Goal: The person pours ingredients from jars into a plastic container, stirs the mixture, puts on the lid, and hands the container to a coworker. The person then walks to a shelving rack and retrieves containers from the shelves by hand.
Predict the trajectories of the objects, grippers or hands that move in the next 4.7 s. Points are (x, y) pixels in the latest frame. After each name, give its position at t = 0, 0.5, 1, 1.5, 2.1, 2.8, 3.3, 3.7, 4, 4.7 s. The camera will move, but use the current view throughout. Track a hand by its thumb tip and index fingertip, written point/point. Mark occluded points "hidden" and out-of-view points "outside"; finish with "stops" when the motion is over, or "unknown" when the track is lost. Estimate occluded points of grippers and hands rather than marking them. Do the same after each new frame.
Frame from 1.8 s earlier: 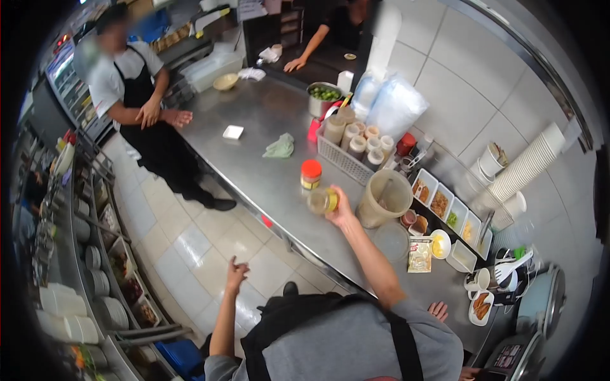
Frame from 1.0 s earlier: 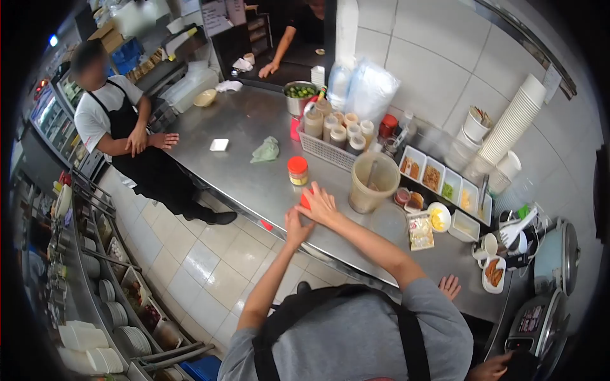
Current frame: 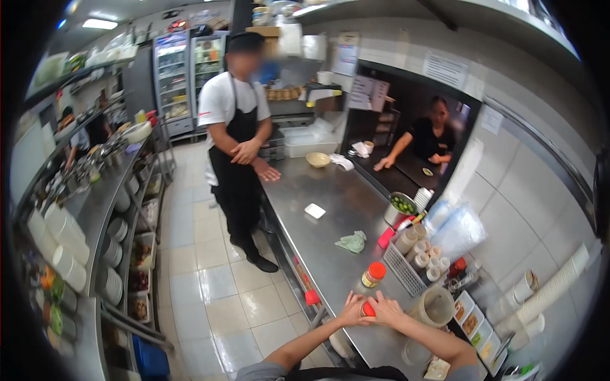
left hand: (369, 323)/(370, 300) (367, 324)/(371, 301) (339, 165)/(274, 110) unknown
right hand: (364, 319)/(371, 299) (376, 321)/(367, 304) (373, 320)/(367, 304) (376, 323)/(367, 297) (375, 318)/(364, 296) (372, 318)/(364, 299) (367, 317)/(374, 302) (376, 319)/(369, 302) (375, 321)/(370, 301) (369, 315)/(375, 304)

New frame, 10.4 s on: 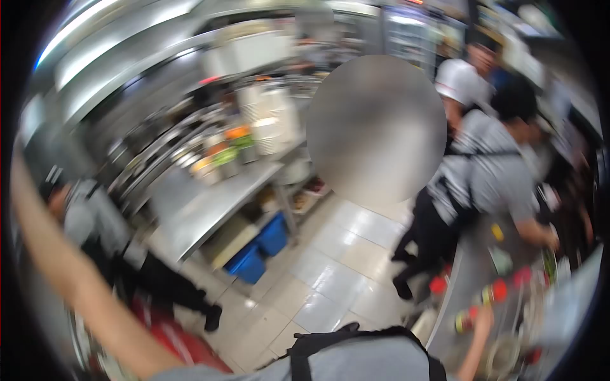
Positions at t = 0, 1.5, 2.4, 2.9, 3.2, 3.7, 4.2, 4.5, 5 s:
glass jar with yellow label: (465, 322) (467, 316) (467, 323) (475, 325) (507, 324) (517, 340) (518, 341) (517, 350) (521, 352)
red jar lid: (474, 315) (472, 315) (473, 317) (500, 322) (495, 374) (474, 377) (474, 370) (472, 367) (480, 371)
left hand: (33, 121)/(33, 123) (464, 331)/(476, 310) (461, 333)/(474, 312) (466, 335)/(481, 318) (493, 336)/(513, 317) (506, 335)/(528, 331) (512, 328)/(530, 336) (522, 341)/(528, 348) (508, 349)/(531, 344)
right hand: (470, 315)/(477, 311) (465, 322)/(477, 313) (470, 321)/(477, 317) (491, 328)/(509, 316) (489, 373)/(505, 373) (466, 377)/(483, 377) (465, 371)/(483, 370) (465, 367)/(482, 366) (477, 372)/(489, 373)

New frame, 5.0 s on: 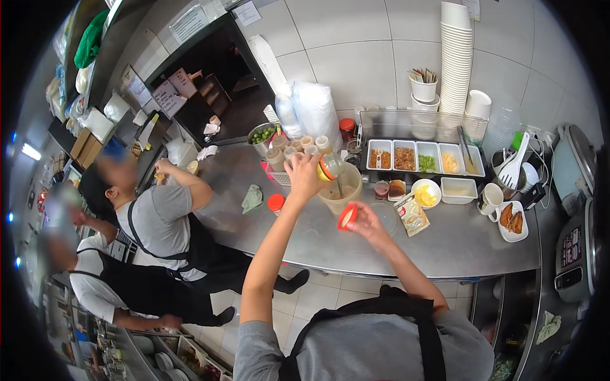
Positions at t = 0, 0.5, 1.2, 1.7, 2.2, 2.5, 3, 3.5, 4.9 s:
glass jar with yellow label: (329, 168) (322, 175) (317, 224) (324, 225) stops
glass jar with yellow label: (278, 209) (278, 209) (278, 209) (279, 212) (282, 229) (281, 239) stops
red jar lid: (348, 217) (332, 168) (311, 219) (319, 219) stops
red jar lid: (276, 202) (276, 202) (276, 202) (274, 203) (277, 220) (276, 232) (277, 235) (281, 239) (283, 236)
left hand: (326, 186)/(321, 156) (323, 195)/(313, 162) (329, 232)/(306, 215) (323, 241)/(305, 222) (298, 228)/(273, 227) (299, 232)/(274, 231) (297, 240)/(278, 237) (300, 242)/(281, 235) (298, 239)/(279, 229)
right hand: (348, 224)/(351, 202) (336, 183)/(325, 156) (314, 223)/(297, 216) (274, 217)/(270, 197) (274, 232)/(275, 211) (277, 241)/(279, 217) (277, 247)/(276, 226) (285, 247)/(273, 234) (284, 241)/(270, 231)

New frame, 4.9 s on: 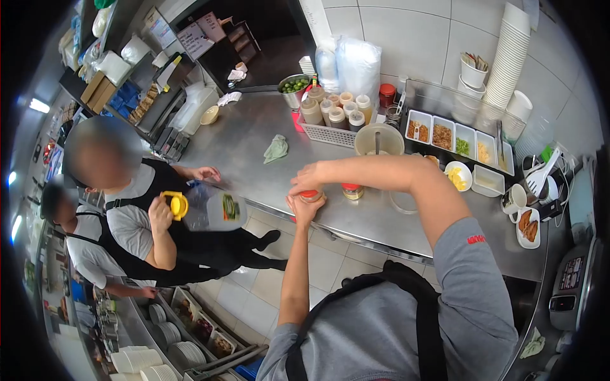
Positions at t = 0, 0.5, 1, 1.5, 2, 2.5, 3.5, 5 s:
glass jar with yellow label: (310, 198) (312, 164) (334, 143) (362, 137) (372, 135) (387, 133) (353, 142) (360, 146)
red jar lid: (309, 192) (310, 155) (353, 115) (416, 121) (414, 125) (416, 123) (367, 133) (363, 132)
left hand: (326, 198)/(306, 185) (326, 175)/(305, 156) (343, 161)/(329, 136) (347, 152)/(348, 123) (350, 131)/(363, 116) (368, 138)/(377, 117) (353, 162)/(354, 134) (362, 158)/(368, 131)
right hand: (310, 197)/(296, 185) (309, 169)/(312, 147) (353, 131)/(337, 105) (407, 126)/(412, 109) (407, 130)/(411, 115) (407, 131)/(410, 112) (373, 147)/(352, 123) (359, 137)/(349, 122)

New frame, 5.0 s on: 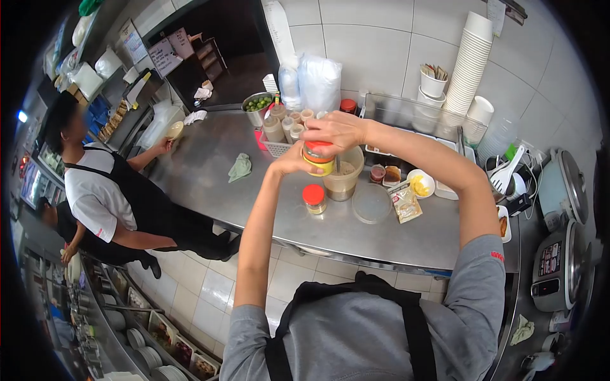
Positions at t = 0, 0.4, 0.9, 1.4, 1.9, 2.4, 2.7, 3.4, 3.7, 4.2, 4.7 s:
glass jar with yellow label: (315, 202) (315, 202) (315, 202) (315, 202) (315, 202) (315, 202) (315, 202) (314, 206) (305, 194) stops
glass jar with yellow label: (318, 161) (332, 153) (335, 151) (334, 151) (331, 148) (326, 150) (311, 144) (283, 222) (287, 219) (295, 214) (295, 214)
red jar lid: (314, 194) (314, 194) (314, 194) (314, 194) (314, 194) (314, 194) (314, 194) (311, 200) (298, 186) (304, 188) (304, 188)
red jar lid: (319, 148) (337, 139) (341, 139) (333, 136) (334, 137) (328, 139) (311, 135) (282, 215) (286, 213) (291, 209) (291, 209)
left hand: (321, 173)/(327, 147) (335, 168)/(336, 138) (342, 164)/(335, 138) (343, 161)/(326, 138) (340, 166)/(326, 136) (336, 162)/(320, 135) (330, 157)/(309, 129) (298, 225)/(275, 211) (301, 224)/(280, 210) (303, 220)/(266, 196) (358, 176)/(323, 134)
right hand: (317, 153)/(307, 139) (337, 148)/(325, 132) (337, 150)/(323, 127) (325, 142)/(331, 123) (333, 149)/(327, 123) (307, 146)/(308, 118) (306, 148)/(306, 123) (318, 197)/(299, 193) (310, 192)/(292, 184) (321, 150)/(323, 148) (337, 165)/(335, 163)

